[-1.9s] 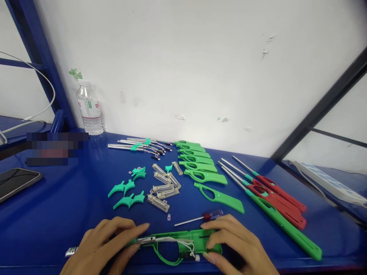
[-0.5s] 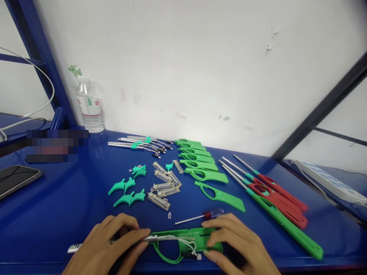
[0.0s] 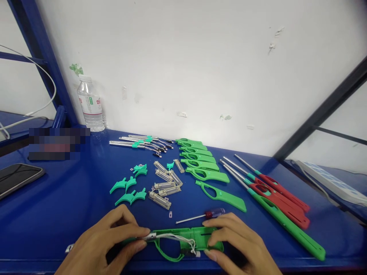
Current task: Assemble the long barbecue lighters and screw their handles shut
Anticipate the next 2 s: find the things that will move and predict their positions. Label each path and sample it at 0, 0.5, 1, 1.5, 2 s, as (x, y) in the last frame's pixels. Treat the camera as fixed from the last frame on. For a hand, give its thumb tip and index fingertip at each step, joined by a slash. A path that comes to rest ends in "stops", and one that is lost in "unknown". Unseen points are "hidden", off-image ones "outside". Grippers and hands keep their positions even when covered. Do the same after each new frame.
right hand: (205, 248)/(211, 250) (205, 247)/(211, 249) (207, 248)/(211, 249) (208, 248)/(213, 250) (201, 256)/(204, 239)

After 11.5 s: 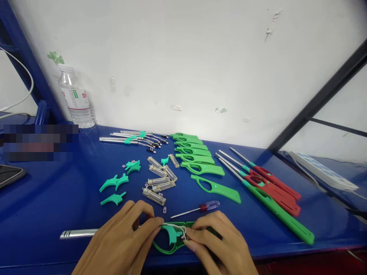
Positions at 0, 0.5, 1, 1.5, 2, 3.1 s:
left hand: (145, 224)/(161, 225) (143, 226)/(160, 229) (140, 227)/(161, 221) (137, 227)/(162, 221) (137, 233)/(167, 225) (144, 227)/(166, 227)
right hand: (191, 234)/(186, 238) (195, 230)/(186, 230) (193, 224)/(185, 233) (190, 225)/(184, 235) (189, 226)/(183, 231) (190, 222)/(180, 225)

